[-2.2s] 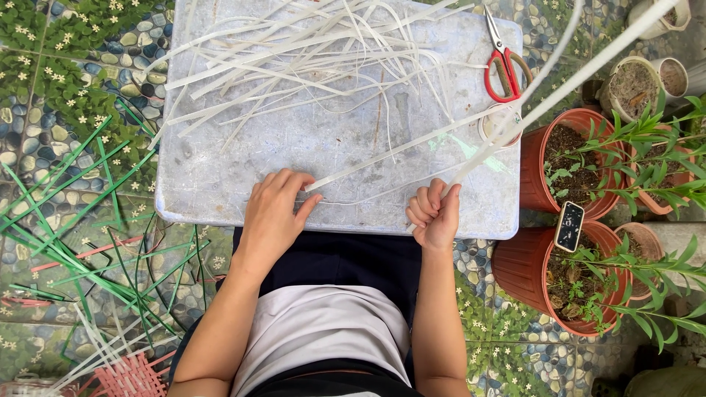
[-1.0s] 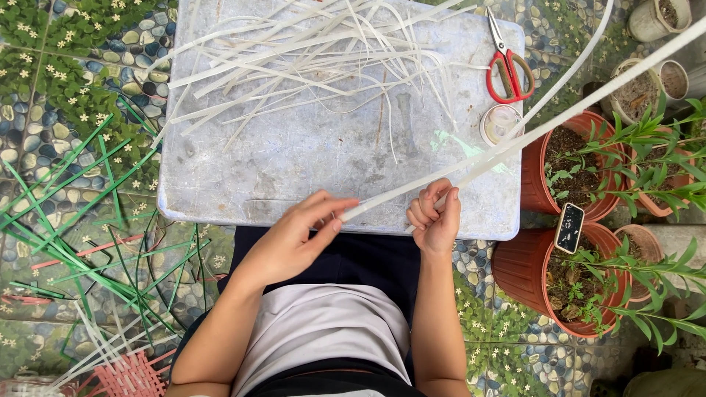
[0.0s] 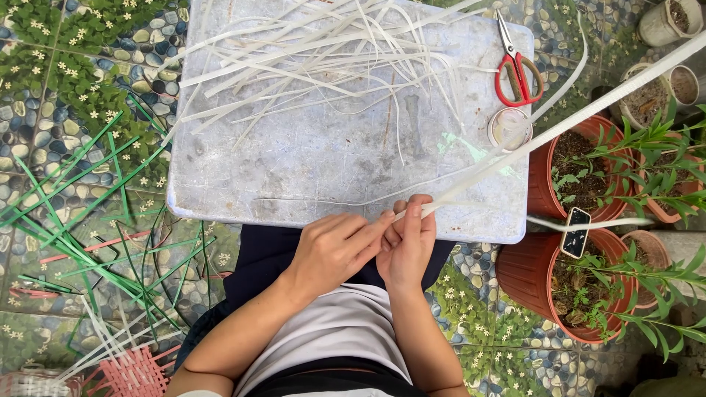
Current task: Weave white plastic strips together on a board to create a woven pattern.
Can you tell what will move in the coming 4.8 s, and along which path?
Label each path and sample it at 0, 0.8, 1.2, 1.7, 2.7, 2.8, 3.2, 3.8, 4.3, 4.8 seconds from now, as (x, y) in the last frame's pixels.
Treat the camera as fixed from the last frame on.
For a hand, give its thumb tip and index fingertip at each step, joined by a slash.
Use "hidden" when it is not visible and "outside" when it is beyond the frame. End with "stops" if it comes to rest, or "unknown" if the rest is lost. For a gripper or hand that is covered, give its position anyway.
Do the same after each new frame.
bundle of long white plastic strips: (541, 140) (536, 139) (522, 135) (533, 129) (529, 145) (524, 137) (520, 136) (538, 169) (536, 158) (535, 160)
left hand: (375, 225)/(390, 218) (389, 257)/(390, 256) (390, 246)/(393, 242) (394, 243)/(396, 244) (395, 240)/(398, 241) (394, 239)/(396, 242) (394, 243)/(401, 245) (397, 253)/(393, 246) (398, 244)/(393, 245) (397, 244)/(392, 244)
right hand: (417, 208)/(409, 212) (481, 211)/(431, 205) (456, 201)/(418, 202) (459, 206)/(425, 207) (467, 208)/(427, 203) (464, 205)/(426, 203) (468, 204)/(426, 201) (454, 206)/(430, 227) (458, 200)/(432, 218) (456, 200)/(435, 220)

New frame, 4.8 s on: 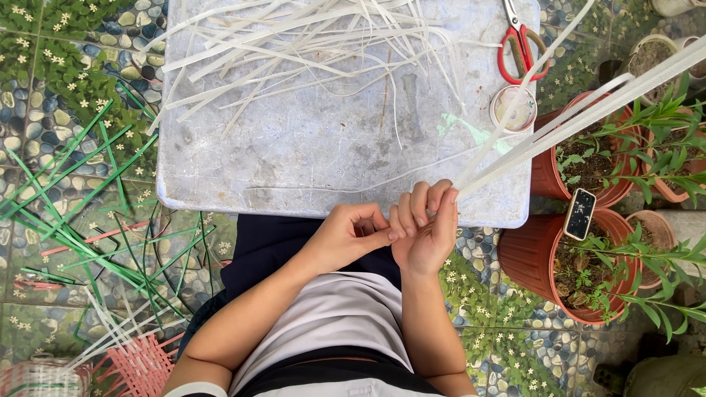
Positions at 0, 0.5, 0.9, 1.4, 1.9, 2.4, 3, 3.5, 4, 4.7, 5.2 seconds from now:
bundle of long white plastic strips: (541, 146) (551, 189) (545, 155) (539, 136) (440, 119) (359, 117) (323, 102) (278, 102) (251, 121) (178, 191) (163, 196)
left hand: (395, 235)/(391, 235) (397, 236)/(401, 229) (393, 240)/(393, 238) (388, 242)/(387, 240) (353, 232)/(369, 214) (352, 209)/(348, 174) (351, 203)/(349, 188) (331, 184)/(338, 180) (277, 173)/(304, 191) (97, 162)/(134, 173) (64, 175)/(121, 186)
right hand: (456, 190)/(434, 211) (477, 205)/(455, 217) (461, 194)/(444, 213) (450, 191)/(433, 209) (402, 205)/(393, 231) (371, 207)/(362, 236) (362, 208)/(356, 236) (345, 209)/(347, 241) (318, 222)/(327, 245) (324, 242)/(346, 261) (330, 241)/(351, 261)

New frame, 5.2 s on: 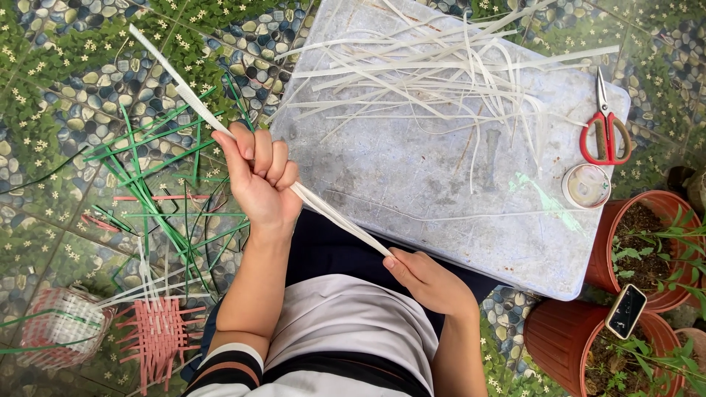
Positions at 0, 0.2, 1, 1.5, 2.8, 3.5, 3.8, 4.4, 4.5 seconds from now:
bundle of long white plastic strips: (271, 173) (267, 167) (244, 156) (244, 146) (240, 141) (267, 126) (345, 142) (462, 206) (468, 216)
left hand: (216, 135)/(249, 155) (211, 135)/(243, 147) (184, 114)/(220, 139) (183, 104)/(226, 141) (189, 124)/(202, 77) (210, 101)/(238, 109) (279, 121)/(301, 147) (398, 188)/(395, 211) (402, 193)/(397, 214)
right hand: (388, 255)/(401, 280) (388, 255)/(401, 280) (379, 257)/(394, 280) (377, 255)/(391, 280) (387, 250)/(401, 278) (392, 248)/(404, 272) (424, 228)/(419, 259) (471, 224)/(460, 215) (476, 225)/(464, 215)

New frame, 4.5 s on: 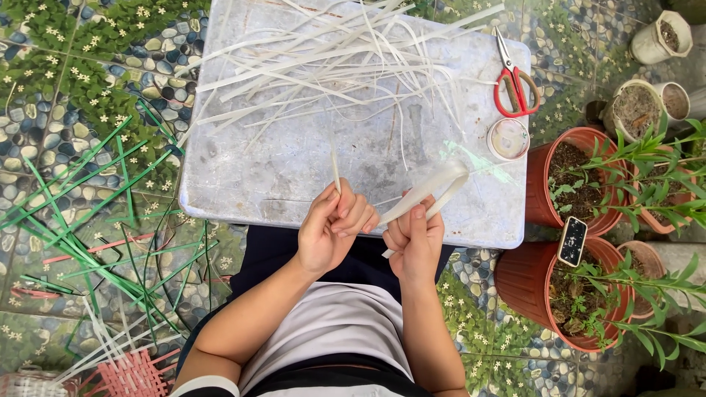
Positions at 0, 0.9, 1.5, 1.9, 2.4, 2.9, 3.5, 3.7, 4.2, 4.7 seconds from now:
bundle of long white plastic strips: (408, 201) (421, 214) (423, 215) (420, 209) (377, 195) (250, 130) (388, 106) (352, 104) (320, 106) (318, 109)
left hand: (337, 195)/(338, 216) (343, 209)/(347, 233) (347, 208)/(352, 232) (344, 205)/(351, 228) (296, 181)/(307, 206) (140, 37)/(180, 38) (386, 211)/(396, 197) (377, 204)/(388, 203) (360, 190)/(368, 195) (366, 201)/(371, 189)
right hand: (419, 206)/(408, 199) (428, 222)/(413, 203) (427, 215)/(415, 213) (423, 208)/(412, 208) (433, 203)/(412, 204) (345, 250)/(367, 263) (379, 218)/(381, 249) (369, 219)/(373, 253) (356, 216)/(358, 253) (361, 222)/(370, 252)

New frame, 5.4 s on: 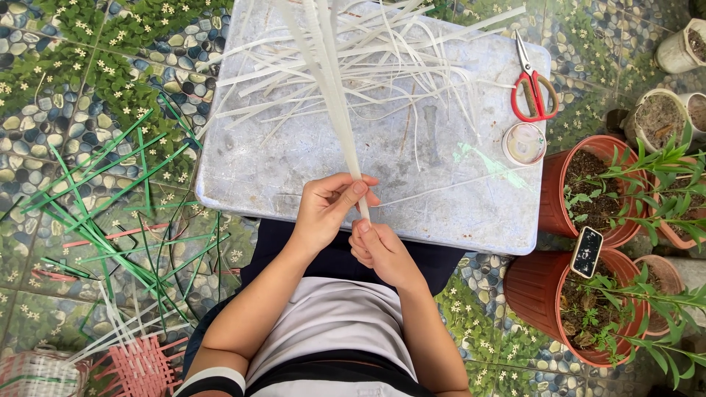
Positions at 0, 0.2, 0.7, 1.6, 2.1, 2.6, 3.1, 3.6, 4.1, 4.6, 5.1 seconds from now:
bundle of long white plastic strips: (336, 107) (329, 107) (335, 114) (464, 237) (477, 239) (471, 243) (518, 220) (553, 240) (560, 216) (556, 209) (551, 190)
left hand: (366, 187)/(376, 184) (362, 186)/(370, 184) (368, 197)/(375, 199) (362, 258)/(369, 264) (369, 270)/(377, 274) (381, 275)/(386, 278) (407, 245)/(416, 241) (395, 240)/(408, 238) (404, 244)/(417, 215) (394, 245)/(413, 230) (396, 260)/(419, 251)
right hand: (365, 216)/(370, 248) (361, 216)/(368, 249) (390, 222)/(352, 225) (502, 227)/(492, 217) (516, 241)/(493, 234) (523, 235)/(500, 238) (460, 235)/(409, 212) (539, 235)/(510, 232) (479, 217)/(468, 211) (484, 212)/(471, 208) (479, 208)/(469, 205)

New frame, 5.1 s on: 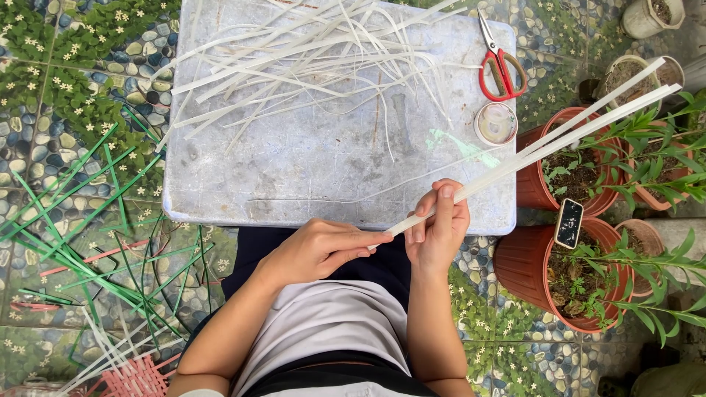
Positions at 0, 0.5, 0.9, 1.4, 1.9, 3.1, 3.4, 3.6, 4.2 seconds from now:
bundle of long white plastic strips: (513, 163) (516, 161) (451, 123) (227, 132) (180, 169) (242, 119) (286, 109) (292, 117) (252, 147)
left hand: (367, 251)/(389, 239) (369, 256)/(385, 250) (374, 273)/(372, 260) (286, 190)/(301, 195) (245, 184)/(268, 194) (342, 201)/(340, 208) (341, 201)/(343, 201) (346, 202)/(348, 197) (294, 180)/(304, 177)
right hand: (448, 190)/(438, 187) (439, 196)/(429, 193) (390, 202)/(373, 224) (339, 258)/(348, 281) (339, 239)/(339, 256) (350, 214)/(332, 226) (350, 213)/(334, 211) (356, 208)/(339, 202) (374, 217)/(372, 230)

